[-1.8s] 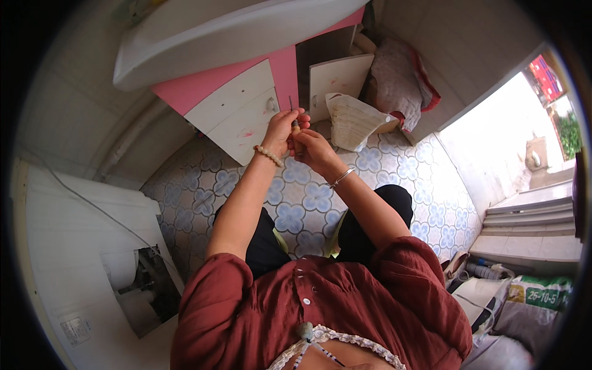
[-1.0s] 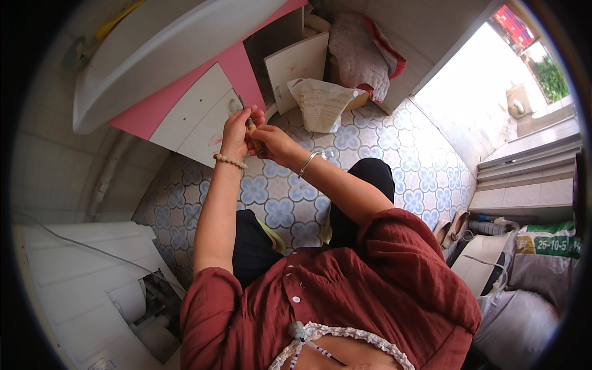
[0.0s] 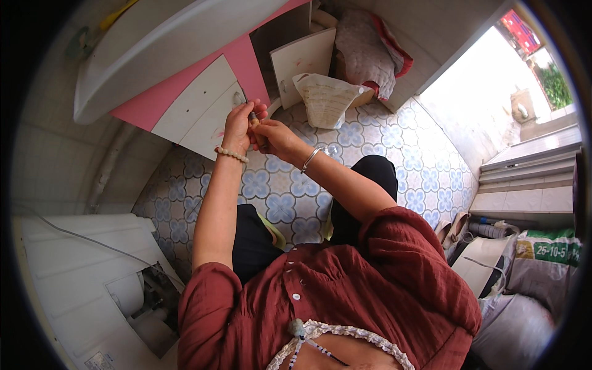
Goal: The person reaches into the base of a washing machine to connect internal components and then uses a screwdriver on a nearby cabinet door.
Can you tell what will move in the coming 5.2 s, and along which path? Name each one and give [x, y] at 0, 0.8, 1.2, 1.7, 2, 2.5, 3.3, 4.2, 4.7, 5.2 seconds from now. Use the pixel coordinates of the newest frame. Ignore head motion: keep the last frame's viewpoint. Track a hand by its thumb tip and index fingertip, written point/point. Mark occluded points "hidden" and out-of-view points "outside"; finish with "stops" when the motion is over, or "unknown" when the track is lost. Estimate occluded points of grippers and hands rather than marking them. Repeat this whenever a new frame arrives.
wooden-handled screwdriver: [253, 119] [232, 120] [235, 135] [234, 140] [234, 140] [227, 148] [238, 156] [227, 150] stops
clear plastic bag of screws: [330, 151] [330, 151] [330, 151] [330, 151] [330, 151] [320, 153] [277, 123] [246, 125] stops
small loose screws: hidden hidden hidden hidden hidden hidden [313, 164] [313, 164] [312, 163] [325, 131]
right hand: [254, 125]/[252, 134] [327, 99]/[326, 102] [338, 145]/[339, 145] [330, 158]/[324, 142] [329, 154]/[330, 151] [326, 160]/[331, 150] [280, 128]/[281, 128] [315, 169]/[322, 158] [316, 169]/[315, 166] [334, 137]/[333, 134]

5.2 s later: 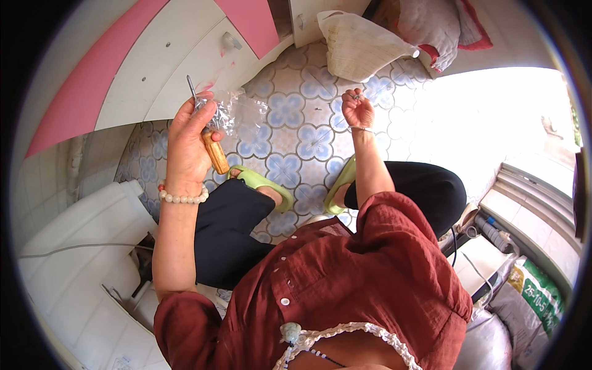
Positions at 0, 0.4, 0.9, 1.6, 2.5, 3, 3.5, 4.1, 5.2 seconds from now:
wooden-handled screwdriver: [206, 132] [207, 134] [196, 137] [197, 138] [191, 137] [170, 137] [155, 141] [151, 148] [153, 156]
clear plastic bag of screws: [228, 113] [231, 116] [216, 119] [215, 119] [167, 136] [141, 145] [125, 152] [121, 161] [122, 173]
small loose screws: [356, 97] [361, 93] [351, 95] [341, 97] [292, 92] hidden hidden hidden [251, 139]
small white hinged cabinet door: [204, 68] [204, 68] [204, 68] [204, 68] [204, 68] [204, 68] [217, 70] [223, 120] [213, 145]
left hand: [207, 106]/[209, 94] [207, 105]/[209, 92] [196, 112]/[198, 102] [198, 113]/[200, 100] [190, 107]/[190, 101] [158, 111]/[159, 109] [140, 116]/[141, 116] [124, 130]/[128, 129] [125, 139]/[130, 135]
right hand: [363, 99]/[361, 94] [366, 92]/[363, 89] [334, 104]/[337, 105] [342, 86]/[336, 91] [303, 80]/[302, 81] [249, 47]/[244, 46] [252, 41]/[250, 37] [264, 139]/[260, 127] [260, 102]/[252, 107]

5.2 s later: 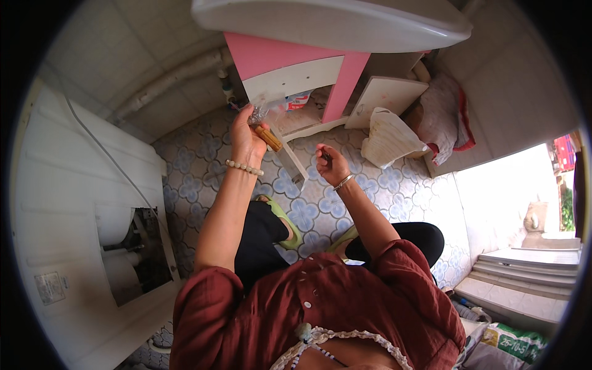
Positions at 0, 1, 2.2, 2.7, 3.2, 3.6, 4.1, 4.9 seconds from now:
wooden-handled screwdriver: [258, 129] [248, 144] [252, 144] [256, 143] [266, 141] [270, 134] [266, 121] [280, 106]
clear plastic bag of screws: [260, 115] [252, 118] [258, 118] [264, 120] [271, 120] [271, 116] [265, 107] [281, 83]
white drawer: [295, 79] [295, 79] [296, 80] [298, 90] [306, 94] [299, 93] stops
left hand: [250, 105]/[253, 106] [242, 115]/[243, 113] [246, 115]/[248, 112] [250, 114]/[252, 112] [259, 112]/[261, 109] [262, 106]/[262, 105] [254, 99]/[255, 99] [270, 82]/[271, 83]
right hand: [326, 146]/[320, 146] [303, 78]/[296, 76] [307, 77]/[300, 74] [309, 87]/[301, 85] [314, 101]/[312, 102] [353, 99]/[349, 93] [329, 45]/[318, 43] [298, 75]/[296, 74]

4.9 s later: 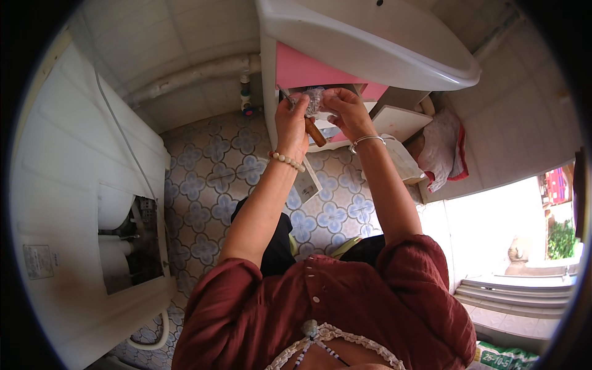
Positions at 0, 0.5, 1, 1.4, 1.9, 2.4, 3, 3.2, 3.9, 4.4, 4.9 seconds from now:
wooden-handled screwdriver: [306, 120] [287, 98] [328, 102] [319, 98] [309, 95] hidden hidden hidden hidden hidden hidden
small white hinged cabinet door: [306, 180] [306, 180] [306, 180] [306, 180] [306, 180] [306, 180] [303, 162] [312, 146] [309, 128] stops
white drawer: [326, 113] [326, 113] [326, 113] [326, 113] [326, 113] [320, 99] stops
left hand: [305, 97]/[304, 98] [286, 88]/[290, 82] [331, 106]/[340, 100] [331, 96]/[331, 88] [361, 134]/[364, 130] [363, 139]/[365, 133] [285, 91]/[295, 85] [287, 91]/[296, 86] [300, 93]/[306, 85] [326, 120]/[324, 113] [366, 180]/[369, 171]
right hand: [328, 95]/[327, 94] [340, 78]/[335, 78] [355, 119]/[351, 115] [346, 138]/[340, 135] [334, 133]/[333, 131] [327, 92]/[321, 95] [318, 175]/[320, 161] [343, 146]/[355, 130] [345, 136]/[344, 136] [404, 165]/[401, 165] [410, 124]/[407, 127]

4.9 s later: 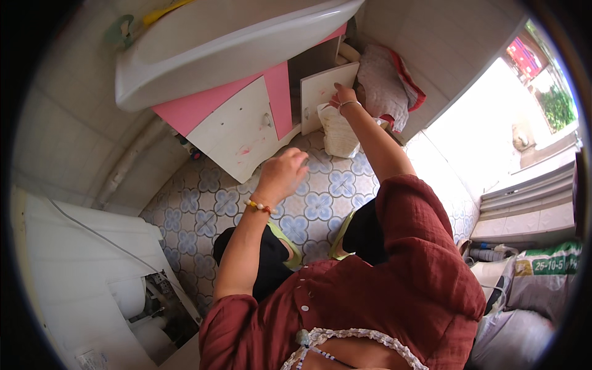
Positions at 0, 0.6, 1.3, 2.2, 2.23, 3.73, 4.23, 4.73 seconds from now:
large white cabinet door panel: [327, 95] [325, 107] [322, 109] [322, 104] [321, 104] [315, 97] [312, 92] [310, 86]
left hand: [305, 169]/[304, 158] [307, 186]/[305, 178] [317, 179]/[314, 176] [319, 178]/[316, 174] [318, 179]/[315, 174] [315, 180]/[314, 175] [315, 182]/[313, 176] [314, 185]/[314, 176]
right hand: [334, 83]/[334, 87] [330, 89]/[329, 95] [350, 85]/[345, 88] [347, 75]/[341, 78] [344, 75]/[339, 77] [328, 68]/[327, 71] [319, 60]/[321, 63] [310, 61]/[310, 67]

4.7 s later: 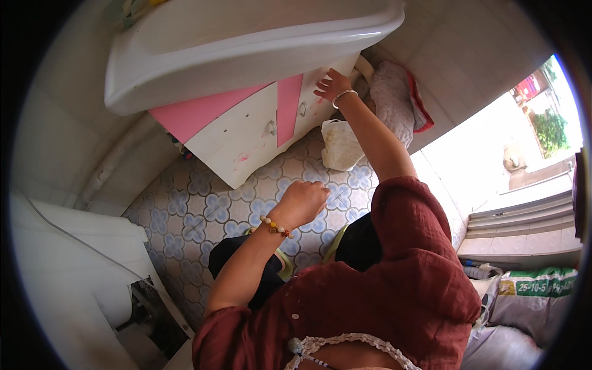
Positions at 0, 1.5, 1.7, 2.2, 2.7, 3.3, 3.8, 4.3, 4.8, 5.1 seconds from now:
large white cabinet door panel: [323, 93] [321, 93] [326, 89] [334, 89] [329, 91] [324, 94] stops
left hand: [323, 205]/[324, 195] [325, 202]/[326, 195] [329, 199]/[328, 193] [327, 199]/[327, 193] [314, 206]/[314, 198] [322, 206]/[324, 197] [321, 208]/[321, 200] [319, 207]/[319, 200] [318, 204]/[320, 194] [302, 197]/[302, 187]
right hand: [328, 68]/[325, 74] [324, 64]/[322, 69] [330, 70]/[328, 73] [348, 72]/[346, 75] [354, 55]/[358, 49] [349, 61]/[357, 57] [356, 69]/[357, 63] [361, 95]/[360, 91] [371, 176]/[368, 171] [369, 192]/[371, 190]

